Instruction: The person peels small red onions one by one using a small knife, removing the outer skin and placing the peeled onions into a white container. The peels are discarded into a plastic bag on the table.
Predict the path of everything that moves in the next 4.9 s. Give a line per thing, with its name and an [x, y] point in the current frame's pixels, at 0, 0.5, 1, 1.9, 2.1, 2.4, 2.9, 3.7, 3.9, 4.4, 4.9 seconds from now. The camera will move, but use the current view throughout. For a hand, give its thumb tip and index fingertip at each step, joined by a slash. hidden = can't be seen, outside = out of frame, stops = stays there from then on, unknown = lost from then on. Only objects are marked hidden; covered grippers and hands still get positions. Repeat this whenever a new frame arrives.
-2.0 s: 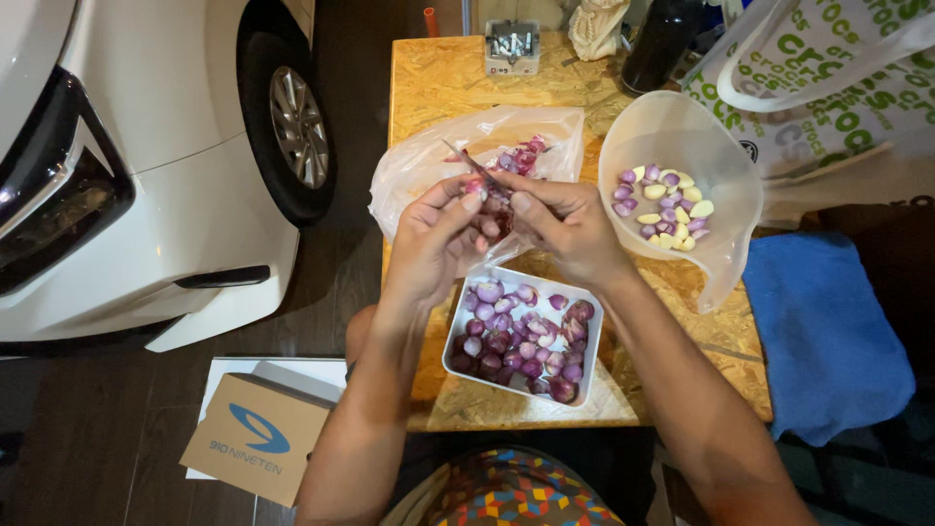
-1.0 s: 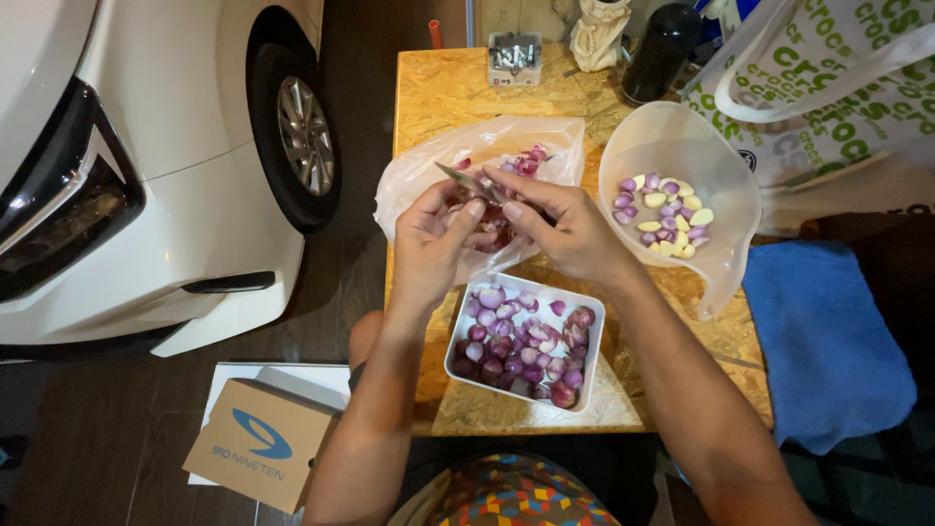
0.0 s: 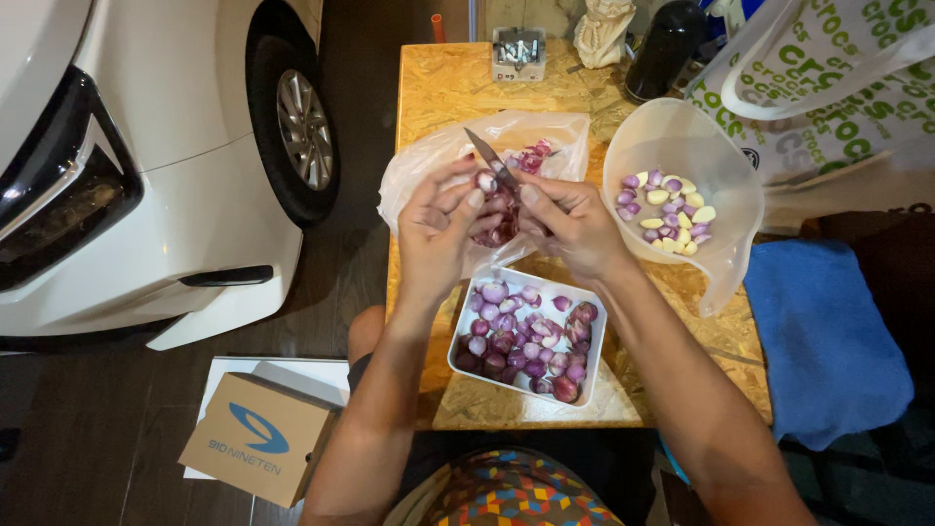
small knife: [498, 167] [496, 166] [538, 187] [476, 193] [476, 190] [491, 181] [506, 160] [477, 194] [472, 192] [496, 172] [505, 177]
small red onion: [485, 183] [478, 185] [472, 187] [468, 198] [472, 198] [478, 196] [476, 193] [472, 201] [474, 204] [480, 190] [467, 192]
left hand: [477, 194]/[474, 163] [474, 195]/[471, 165] [459, 193]/[465, 166] [461, 196]/[475, 183] [470, 200]/[480, 186] [472, 204]/[478, 178] [478, 205]/[478, 178] [471, 204]/[467, 183] [469, 204]/[466, 184] [472, 202]/[469, 170] [475, 203]/[465, 176]
right hand: [529, 191]/[504, 174] [524, 190]/[504, 172] [513, 200]/[510, 187] [509, 217]/[489, 176] [509, 212]/[490, 175] [514, 203]/[493, 175] [532, 184]/[511, 170] [505, 218]/[488, 176] [506, 217]/[488, 177] [526, 198]/[501, 180] [522, 204]/[503, 167]

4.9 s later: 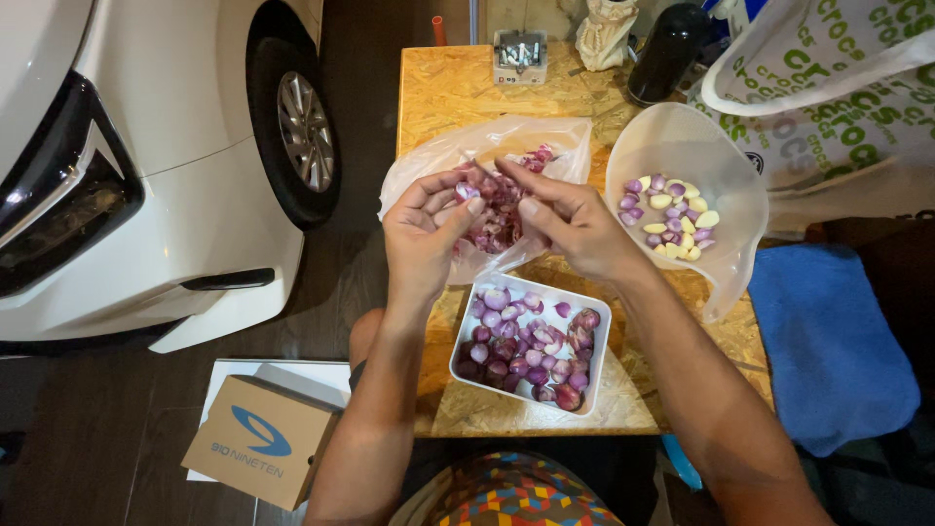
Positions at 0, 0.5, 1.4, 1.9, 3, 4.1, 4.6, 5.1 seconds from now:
small knife: [505, 178] [489, 178] [504, 170] [510, 174] [469, 196] [483, 184] stops
left hand: [475, 204]/[465, 177] [479, 205]/[474, 179] [484, 210]/[480, 180] [483, 208]/[461, 171] [469, 204]/[473, 176] [463, 199]/[475, 181] [468, 213]/[465, 199] [464, 208]/[483, 200]
right hand: [523, 205]/[503, 168] [512, 205]/[490, 178] [496, 196]/[507, 195] [504, 211]/[492, 180] [508, 221]/[486, 174] [517, 205]/[486, 187] [529, 199]/[497, 188] [525, 204]/[493, 186]

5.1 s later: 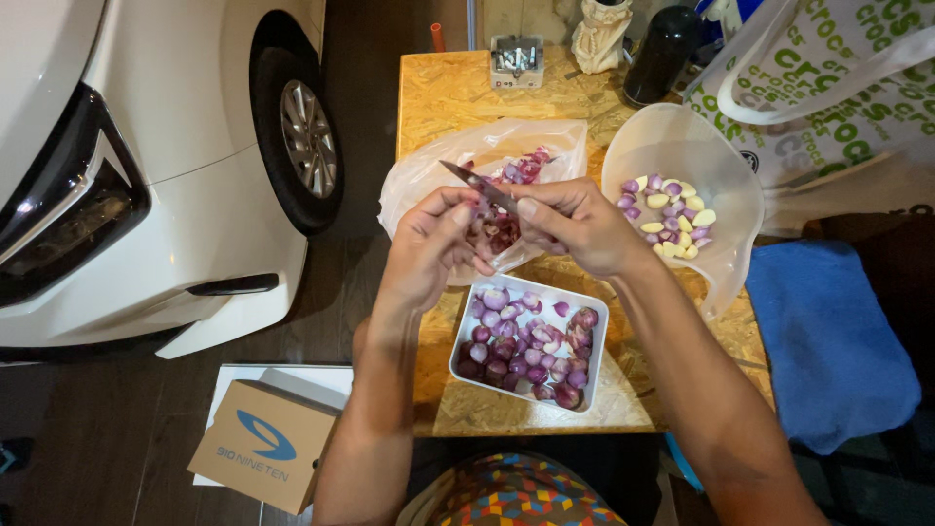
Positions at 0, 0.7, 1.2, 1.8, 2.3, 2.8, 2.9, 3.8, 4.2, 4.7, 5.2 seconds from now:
small knife: [485, 187] [501, 174] [512, 171] [485, 187] [483, 177] [496, 169] [505, 162] [509, 172] [508, 174] [520, 167] [510, 185]
small red onion: [469, 200] [472, 210] [454, 199] [463, 199] [461, 195] [453, 187] hidden hidden hidden hidden hidden
left hand: [461, 210]/[480, 202] [472, 222]/[476, 195] [455, 215]/[453, 183] [472, 212]/[457, 189] [460, 201]/[459, 177] [446, 195]/[450, 173] [442, 186]/[446, 166] [576, 330]/[581, 317] [587, 336]/[582, 328] [491, 230]/[503, 211] [499, 226]/[500, 198]
right hand: [522, 206]/[490, 189] [535, 191]/[509, 176] [535, 196]/[514, 171] [501, 213]/[476, 182] [513, 201]/[489, 180] [521, 190]/[502, 170] [528, 188]/[509, 166] [522, 190]/[531, 170] [520, 192]/[531, 174] [527, 192]/[527, 168] [509, 216]/[510, 185]

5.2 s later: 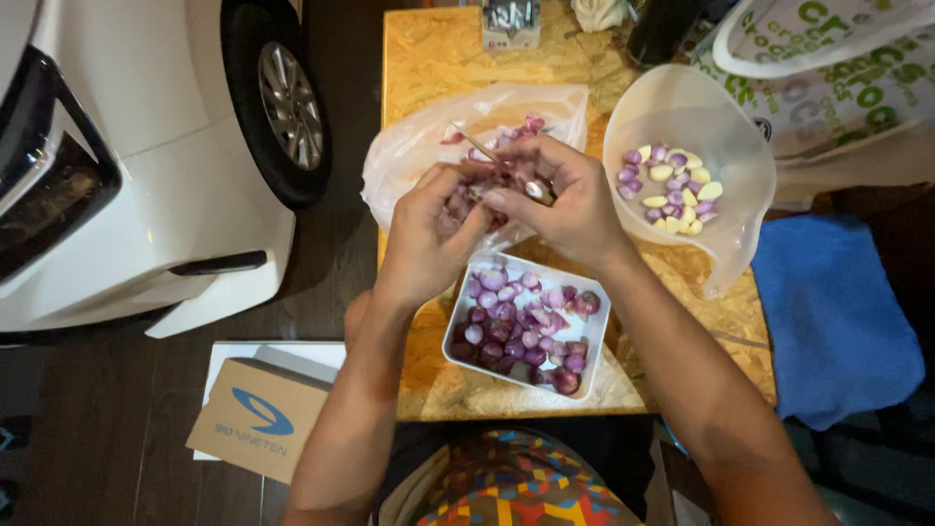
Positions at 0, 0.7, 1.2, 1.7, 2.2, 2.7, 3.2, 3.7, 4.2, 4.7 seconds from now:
small knife: [497, 161] [514, 143] [511, 149] [510, 148] [500, 143] [450, 180] [454, 176] [475, 155] [502, 146] [481, 169]
small dark red onion: [475, 190] [487, 191] [440, 199] [478, 193] [464, 179] [444, 186] [461, 183] stops
left hand: [485, 206]/[486, 175] [491, 199]/[490, 185] [424, 169]/[457, 176] [478, 199]/[488, 188] [458, 186]/[468, 172] [448, 182]/[463, 166] [459, 190]/[469, 178] [454, 186]/[471, 175] [456, 197]/[460, 180] [457, 192]/[455, 169]
right hand: [495, 195]/[496, 160] [501, 174]/[517, 176] [505, 184]/[508, 169] [494, 196]/[502, 179] [495, 175]/[500, 148] [487, 205]/[469, 154] [490, 196]/[471, 165] [509, 174]/[478, 175] [527, 164]/[502, 169] [493, 195]/[489, 152]

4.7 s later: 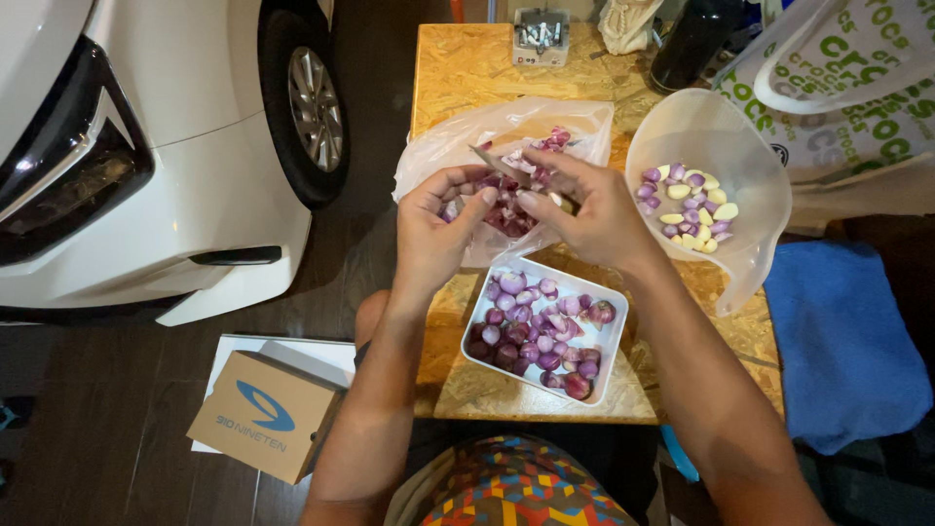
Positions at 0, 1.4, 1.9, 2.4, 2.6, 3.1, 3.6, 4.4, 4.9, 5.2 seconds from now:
small knife: [514, 174] [511, 164] [528, 150] [534, 167] [526, 159] [486, 177] [490, 171] [486, 181] [488, 180] [498, 188]
right hand: [525, 199]/[523, 158] [541, 187]/[513, 173] [556, 178]/[533, 189] [531, 196]/[522, 169] [533, 191]/[535, 173] [522, 208]/[507, 164] [522, 203]/[505, 168] [524, 209]/[506, 165] [528, 209]/[512, 171] [536, 216]/[521, 167]

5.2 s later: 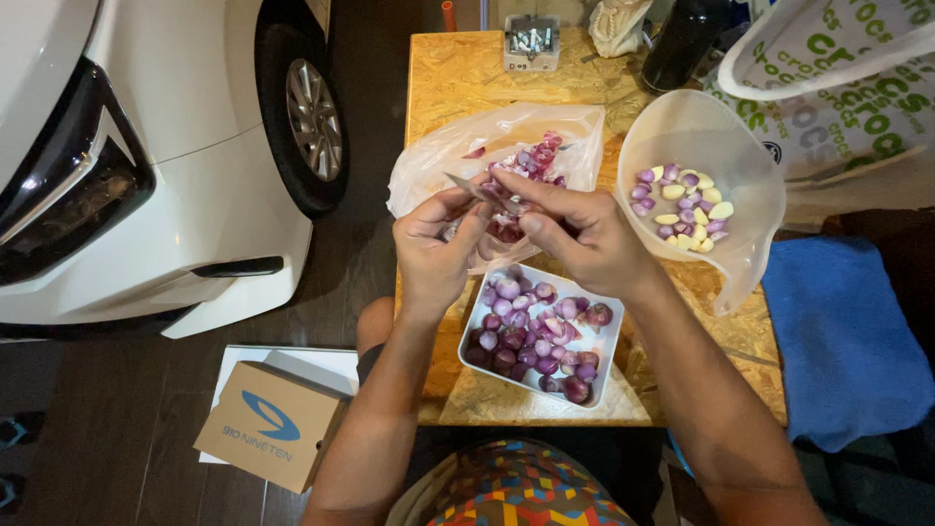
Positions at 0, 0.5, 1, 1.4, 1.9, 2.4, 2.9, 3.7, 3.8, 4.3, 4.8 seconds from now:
small knife: [485, 194] [483, 187] [487, 194] [493, 181] [509, 174] [477, 196] [484, 185] [480, 200] [479, 196] [501, 184] [488, 193]
left hand: [486, 210]/[490, 182] [490, 212]/[491, 190] [490, 209]/[493, 184] [483, 206]/[496, 186] [463, 198]/[479, 184] [466, 198]/[479, 197] [476, 203]/[490, 191] [479, 208]/[487, 206] [480, 208]/[486, 202] stops
right hand: [524, 221]/[507, 173] [521, 214]/[506, 177] [527, 221]/[507, 175] [528, 209]/[510, 174] [530, 196]/[526, 188] [513, 224]/[494, 174] [517, 213]/[498, 180] [518, 225]/[498, 187] [520, 223]/[499, 185] [530, 217]/[506, 178] [523, 218]/[500, 186]

